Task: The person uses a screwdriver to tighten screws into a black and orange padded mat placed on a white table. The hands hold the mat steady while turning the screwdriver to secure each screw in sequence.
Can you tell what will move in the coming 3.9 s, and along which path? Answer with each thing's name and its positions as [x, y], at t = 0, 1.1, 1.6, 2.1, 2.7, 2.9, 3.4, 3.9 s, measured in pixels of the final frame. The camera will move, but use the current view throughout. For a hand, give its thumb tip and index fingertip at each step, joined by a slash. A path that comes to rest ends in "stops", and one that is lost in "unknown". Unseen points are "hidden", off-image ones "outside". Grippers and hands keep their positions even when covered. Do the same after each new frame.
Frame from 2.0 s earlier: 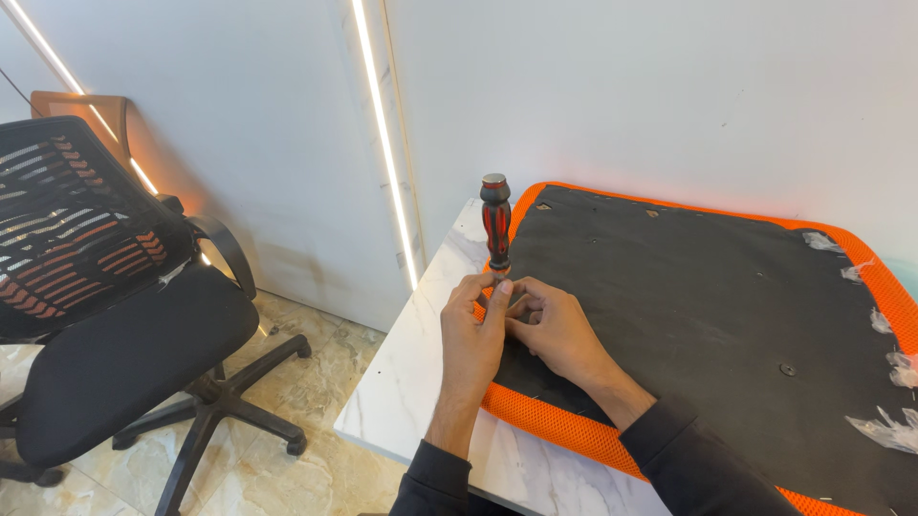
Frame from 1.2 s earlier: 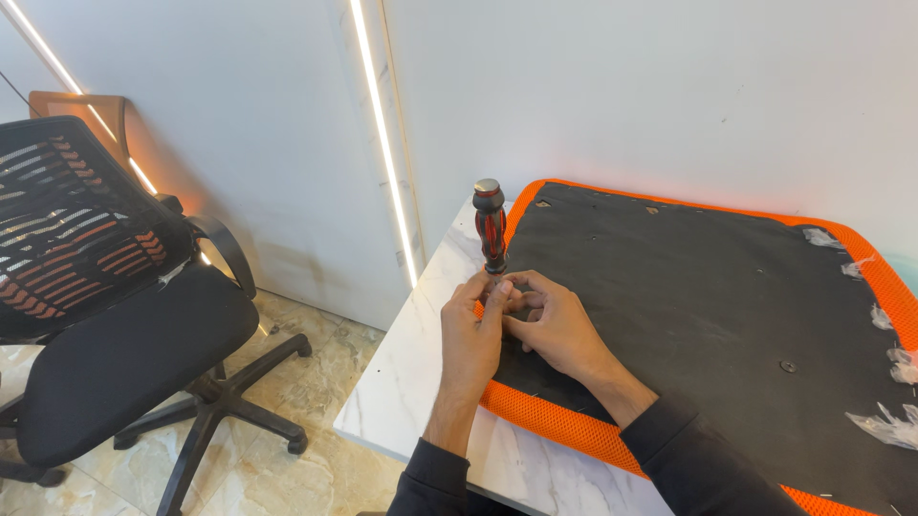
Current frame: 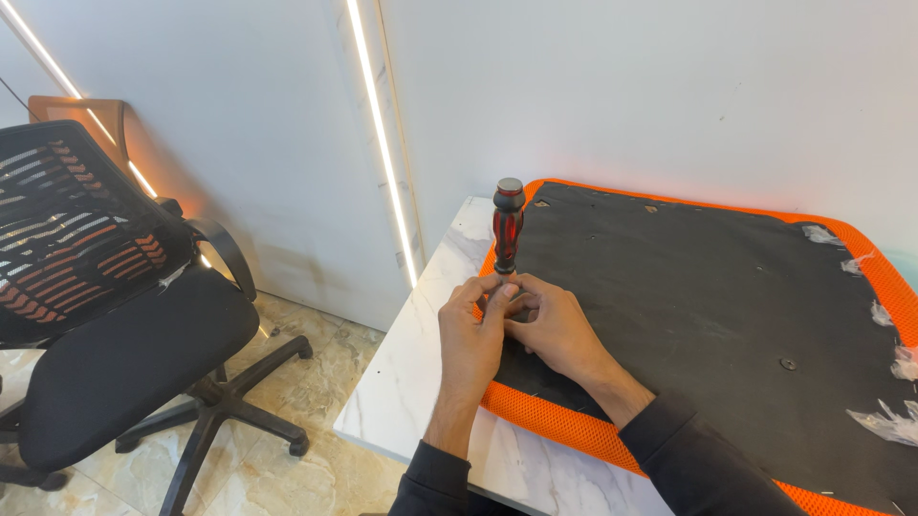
red and black screwdriver: [506, 252] [498, 250] [466, 249] [466, 250] [459, 251] [461, 249] stops
left hand: [510, 288]/[507, 280] [501, 282]/[505, 278] [480, 276]/[494, 270] [480, 277]/[495, 274] [471, 277]/[486, 270] [474, 276]/[485, 269] stops
right hand: [498, 321]/[496, 281] [497, 314]/[502, 276] [495, 325]/[498, 296] [498, 328]/[494, 291] [494, 330]/[496, 290] [498, 327]/[500, 294] [505, 295]/[498, 285] [535, 264]/[509, 271]

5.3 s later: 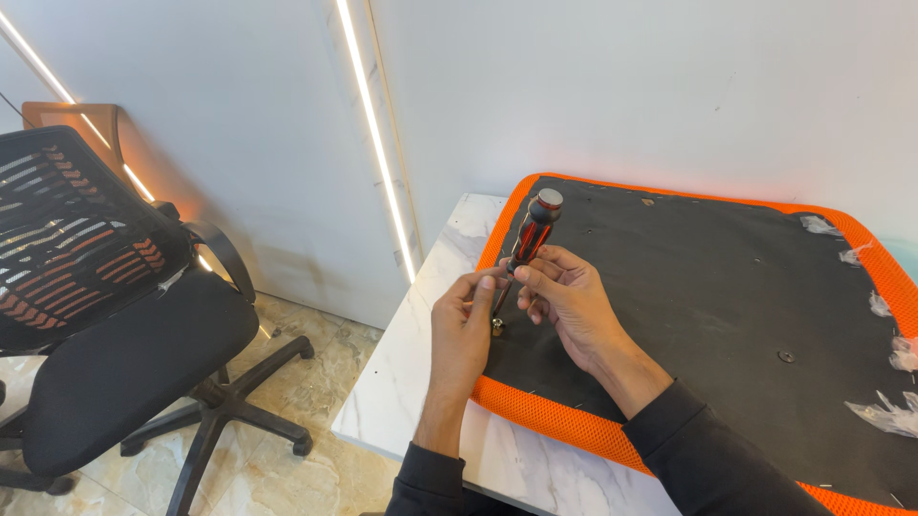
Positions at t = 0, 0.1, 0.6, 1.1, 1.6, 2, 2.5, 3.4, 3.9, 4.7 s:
left hand: [491, 282]/[503, 273] [482, 289]/[491, 271] [508, 328]/[506, 308] [505, 325]/[501, 304] [508, 327]/[498, 296] [501, 326]/[501, 309] [506, 328]/[501, 312] [497, 321]/[502, 310] stops
right hand: [520, 268]/[521, 258] [527, 266]/[523, 253] [526, 265]/[520, 252] [524, 274]/[520, 259] [522, 270]/[518, 257] [521, 269]/[517, 251] [515, 272]/[518, 253] [507, 286]/[509, 268] [506, 285]/[515, 278] [504, 287]/[513, 280]

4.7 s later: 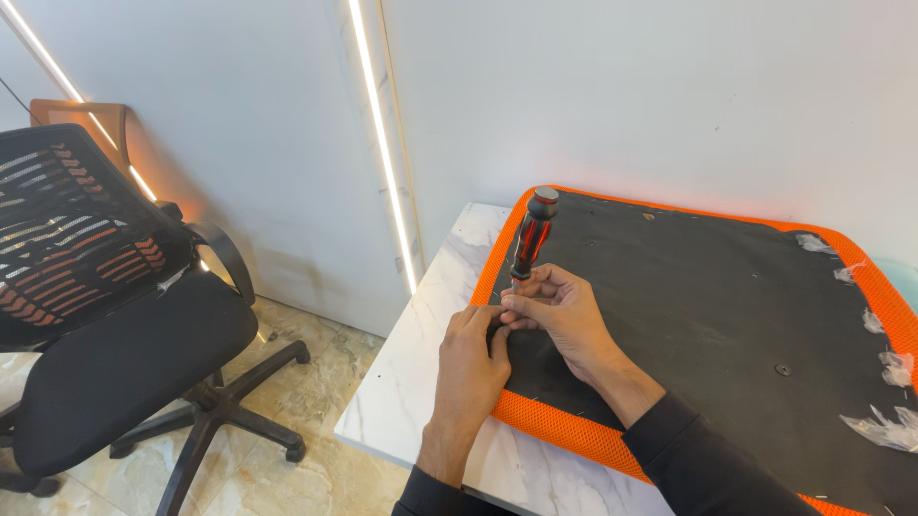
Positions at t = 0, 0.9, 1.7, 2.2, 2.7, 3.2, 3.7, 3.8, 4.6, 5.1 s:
red and black screwdriver: [525, 258] [529, 258] [544, 244] [521, 257] [521, 263] [533, 255] [527, 256] [529, 256] [525, 260] [518, 259]
right hand: [509, 294]/[518, 288] [508, 294]/[520, 295] [528, 280]/[536, 276] [512, 298]/[516, 294] [510, 297]/[510, 294] [513, 293]/[518, 293] [512, 294]/[513, 290] [513, 295]/[514, 291] [505, 299]/[507, 292] [505, 301]/[504, 294]

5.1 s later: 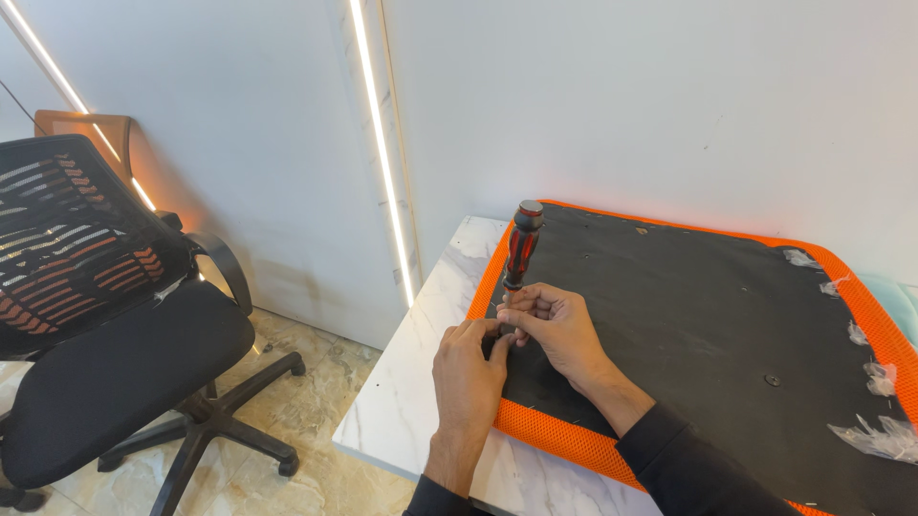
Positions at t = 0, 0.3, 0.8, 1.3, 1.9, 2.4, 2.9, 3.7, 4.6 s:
red and black screwdriver: [516, 269] [514, 267] [518, 270] [521, 270] [514, 266] [523, 270] [555, 260] [541, 268] [540, 268]
right hand: [503, 310]/[502, 304] [508, 308]/[502, 298] [510, 303]/[515, 275] [522, 289]/[512, 271] [526, 288]/[513, 270] [531, 283]/[513, 275] [545, 275]/[549, 267] [534, 281]/[535, 277] [532, 283]/[532, 275]

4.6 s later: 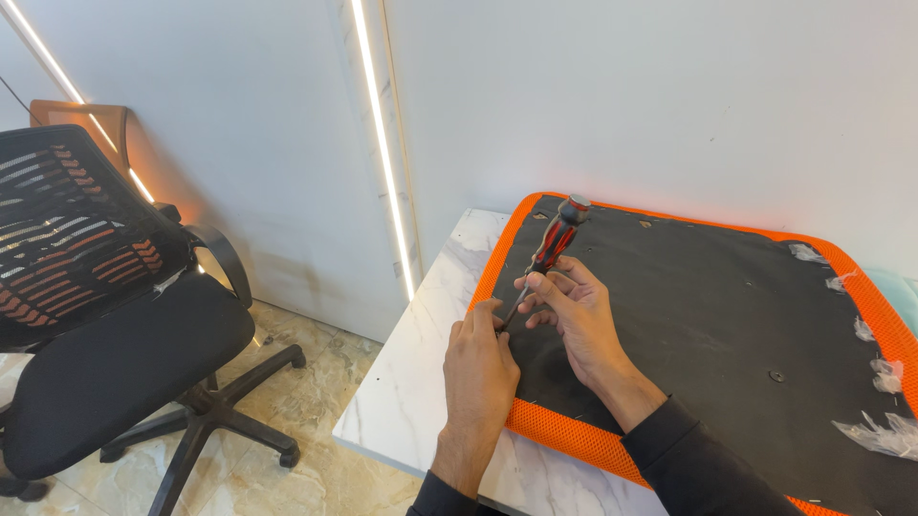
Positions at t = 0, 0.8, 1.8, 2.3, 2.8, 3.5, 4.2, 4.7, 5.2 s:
red and black screwdriver: [542, 262] [541, 262] [535, 262] [524, 263] [520, 267] [516, 272] [523, 268] [522, 275] [515, 269]
left hand: [504, 339]/[496, 309] [508, 334]/[498, 309] [505, 336]/[500, 311] [504, 328]/[503, 324] [505, 332]/[505, 325] [505, 334]/[503, 327] [501, 336]/[501, 328] stops
right hand: [535, 278]/[534, 269] [536, 274]/[530, 267] [529, 278]/[520, 268] [527, 286]/[519, 269] [518, 293]/[521, 276] [513, 302]/[512, 290] [506, 305]/[497, 297] [506, 310]/[506, 302] [505, 309]/[503, 303]

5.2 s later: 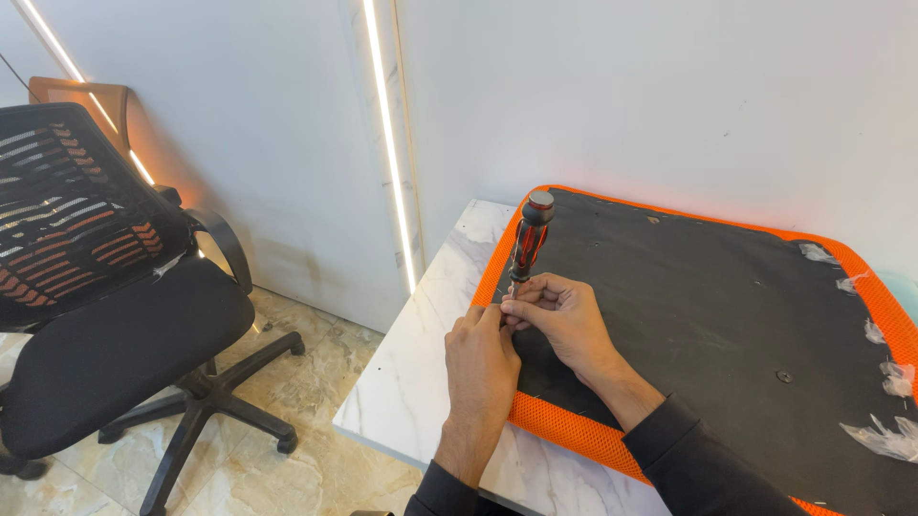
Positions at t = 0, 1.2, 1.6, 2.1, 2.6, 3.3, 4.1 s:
left hand: [505, 326]/[505, 327] [506, 329]/[506, 325] [504, 331]/[506, 325] [505, 330]/[506, 317] [507, 330]/[507, 319] [507, 330]/[505, 306] [507, 332]/[501, 300]

